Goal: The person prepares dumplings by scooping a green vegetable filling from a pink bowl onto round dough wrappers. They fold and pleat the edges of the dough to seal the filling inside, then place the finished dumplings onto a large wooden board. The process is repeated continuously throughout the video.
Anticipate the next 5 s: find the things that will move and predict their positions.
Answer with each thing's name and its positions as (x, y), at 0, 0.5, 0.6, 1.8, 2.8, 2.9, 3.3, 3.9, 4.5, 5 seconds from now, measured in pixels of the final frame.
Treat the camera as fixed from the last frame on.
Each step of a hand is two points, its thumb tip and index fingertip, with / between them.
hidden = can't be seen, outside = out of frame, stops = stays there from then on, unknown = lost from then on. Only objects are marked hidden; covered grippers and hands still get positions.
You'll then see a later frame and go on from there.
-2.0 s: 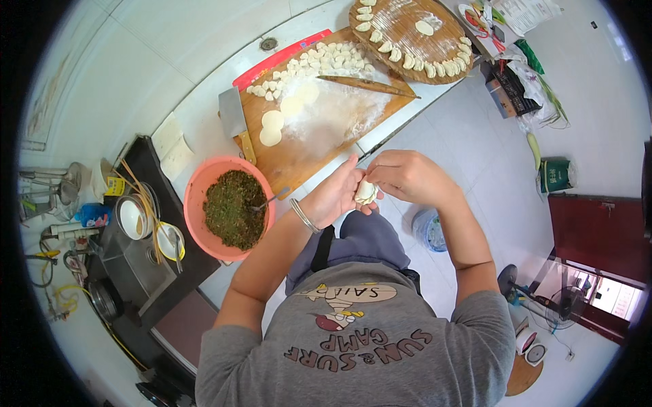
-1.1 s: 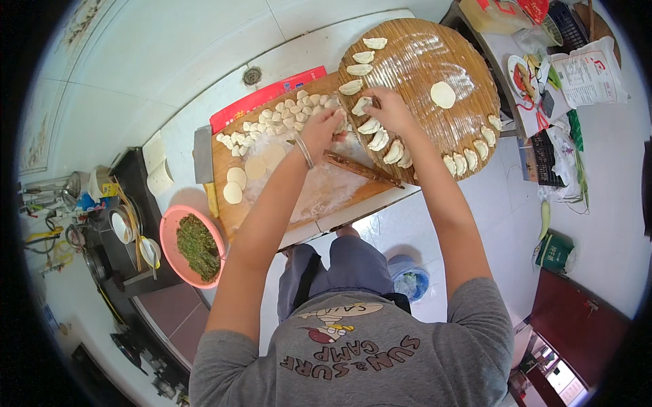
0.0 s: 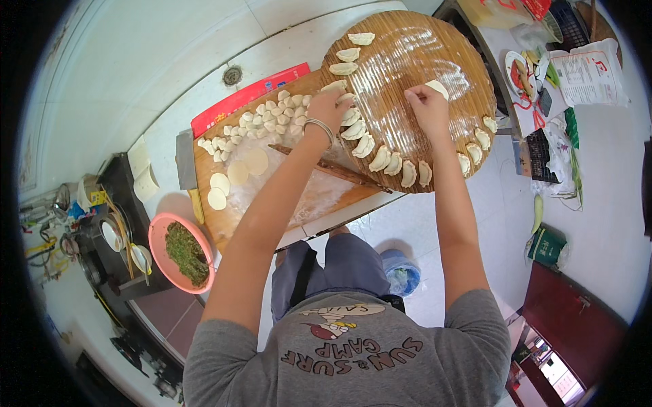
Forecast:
round dough wrapper / dumpling: (436, 92) (433, 92) (432, 94) (328, 192) (173, 286) (173, 288) (175, 286) (176, 285) (175, 283) (172, 280)
metal spoon: (208, 265) (208, 265) (208, 265) (208, 265) (203, 261) (203, 260) (200, 287) (204, 287) (205, 277) (196, 276)
left hand: (349, 101)/(341, 96) (329, 94)/(320, 95) (328, 92)/(320, 93) (312, 169)/(337, 167) (167, 281)/(173, 272) (167, 282)/(173, 274) (168, 280)/(175, 273) (170, 279)/(176, 272) (168, 278)/(174, 271) (163, 275)/(169, 267)
right hand: (407, 93)/(410, 93) (433, 99)/(434, 100) (440, 97)/(441, 95) (331, 187)/(338, 177) (203, 256)/(208, 253) (203, 256)/(208, 254) (207, 288)/(208, 282) (211, 287)/(215, 285) (208, 271)/(210, 272) (205, 267)/(205, 268)

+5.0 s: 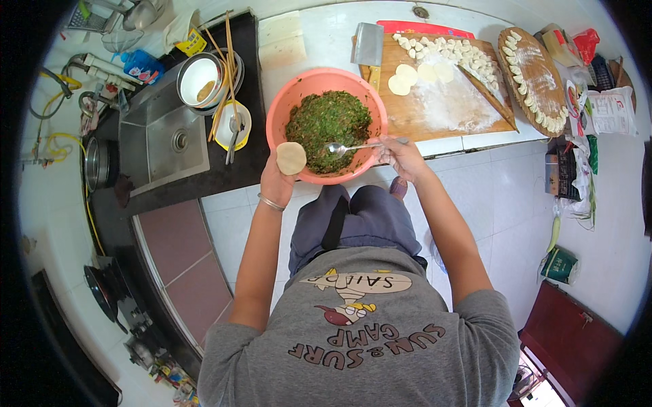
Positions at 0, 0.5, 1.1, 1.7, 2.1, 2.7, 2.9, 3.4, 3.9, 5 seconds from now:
round dough wrapper / dumpling: (290, 158) (345, 146) (329, 139) (291, 158) (296, 159) (294, 159) (293, 157) (330, 147) stops
metal spoon: (361, 147) (386, 145) (396, 142) (346, 167) (354, 178) (349, 167) (364, 148) (370, 152) (379, 148) (392, 140)
left hand: (271, 150)/(287, 143) (312, 127)/(351, 127) (299, 123)/(331, 121) (263, 149)/(290, 143) (270, 149)/(295, 143) (268, 148)/(293, 144) (267, 147)/(291, 142) (297, 124)/(337, 126) stops
right hand: (383, 136)/(372, 142) (408, 151)/(397, 149) (424, 149)/(412, 146) (349, 172)/(348, 170) (356, 177)/(357, 184) (373, 152)/(365, 161) (391, 140)/(380, 147) (402, 151)/(389, 158) (417, 143)/(403, 153) (427, 151)/(413, 146)

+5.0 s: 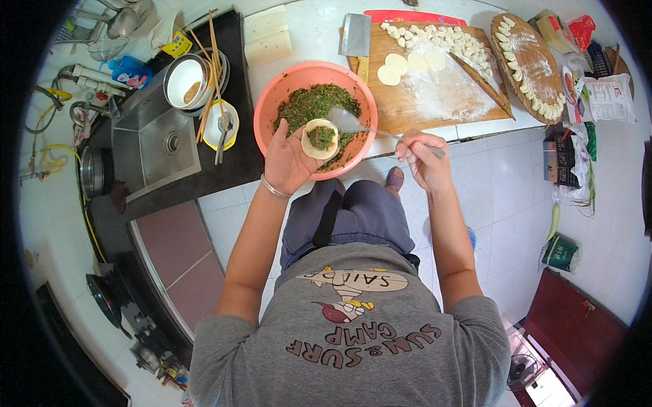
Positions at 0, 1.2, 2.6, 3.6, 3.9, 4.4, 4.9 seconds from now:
round dough wrapper / dumpling: (320, 138) (279, 151) (309, 129) (456, 133) (464, 134) (486, 128) (494, 134)
metal spoon: (378, 132) (338, 159) (342, 148) stops
left hand: (282, 119)/(324, 119) (249, 142)/(278, 136) (297, 115)/(314, 113) (442, 108)/(463, 117) (453, 107)/(473, 120) (467, 100)/(488, 116) (476, 107)/(493, 120)
right hand: (417, 142)/(403, 138) (350, 154)/(344, 156) (360, 173)/(349, 158) (472, 141)/(477, 136) (480, 137)/(484, 133) (516, 133)/(522, 124) (504, 142)/(512, 138)

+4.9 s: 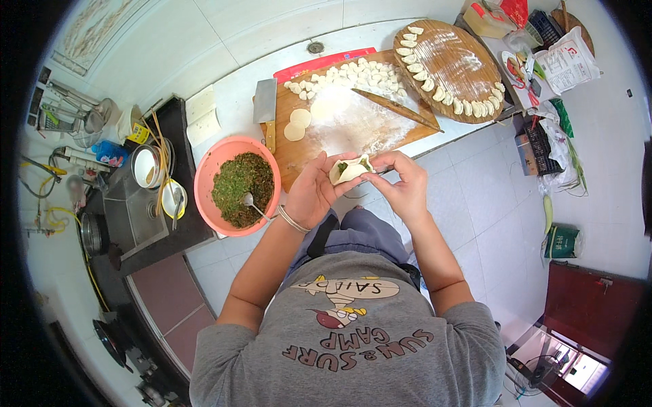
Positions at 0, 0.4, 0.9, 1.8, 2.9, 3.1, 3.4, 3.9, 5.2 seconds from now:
round dough wrapper / dumpling: (351, 169) (352, 170) (354, 173) (352, 177) (358, 179) (360, 184) (358, 188) (368, 186) (369, 192)
left hand: (319, 152)/(353, 155) (329, 154)/(357, 157) (334, 157)/(361, 160) (337, 158)/(362, 163) (342, 155)/(375, 163) (347, 159)/(375, 166) unknown
right hand: (368, 172)/(375, 166) (371, 173)/(376, 165) (372, 173)/(375, 168) (372, 178)/(372, 170) (373, 183)/(372, 174) (371, 188)/(372, 179) (371, 189)/(371, 181) (375, 182)/(377, 167) (368, 186)/(366, 174)

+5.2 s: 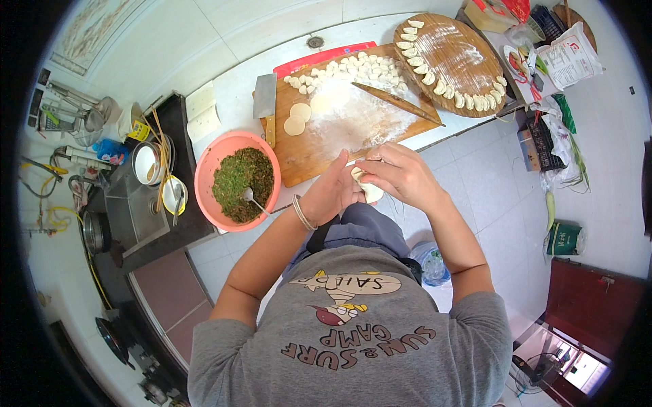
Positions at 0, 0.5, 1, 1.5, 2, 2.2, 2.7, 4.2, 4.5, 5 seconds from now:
round dough wrapper / dumpling: (368, 185) (369, 185) (370, 184) (353, 152) (357, 153) (348, 154) (356, 162) (364, 162) (369, 167) (382, 170)
left hand: (343, 147)/(379, 159) (342, 146)/(382, 166) (340, 143)/(382, 164) (313, 131)/(368, 134) (317, 136)/(366, 136) (310, 133)/(362, 139) (322, 138)/(368, 146) (337, 134)/(376, 145) (342, 134)/(382, 148) (359, 131)/(394, 152)
right hand: (367, 180)/(364, 167) (367, 175)/(365, 166) (372, 176)/(365, 165) (381, 175)/(375, 161) (377, 164)/(380, 157) (383, 162)/(379, 154) (378, 167)/(378, 160) (386, 162)/(381, 149) (387, 163)/(380, 157) (401, 159)/(397, 155)

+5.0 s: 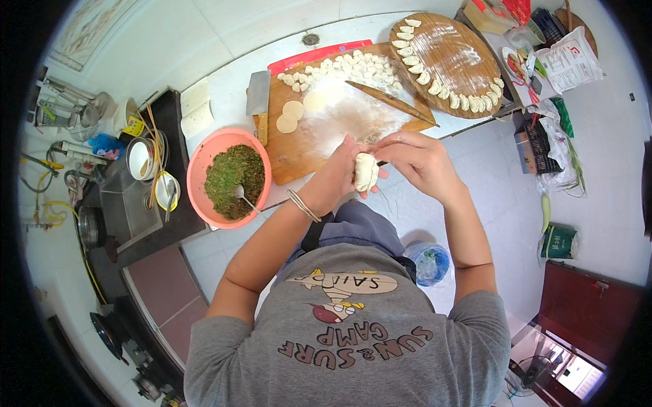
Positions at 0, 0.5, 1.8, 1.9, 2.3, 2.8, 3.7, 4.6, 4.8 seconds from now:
round dough wrapper / dumpling: (366, 172) (388, 169) (423, 107) (451, 97) (506, 82) (497, 74) stops
round dough wrapper: (286, 123) (286, 123) (286, 123) (286, 123) (286, 123) (286, 123) (286, 123) (262, 148) (228, 184)
left hand: (346, 131)/(383, 153) (375, 129)/(404, 158) (419, 83)/(432, 104) (446, 77)/(457, 96) (480, 71)/(473, 89) (464, 65)/(460, 83) (324, 124)/(316, 124) (260, 149)/(256, 146) (226, 185)/(225, 177)
right hand: (388, 161)/(384, 156) (406, 161)/(401, 154) (419, 113)/(421, 104) (444, 105)/(444, 95) (500, 83)/(499, 82) (496, 82)/(493, 75) (388, 106)/(384, 99) (322, 149)/(316, 141) (286, 200)/(270, 193)

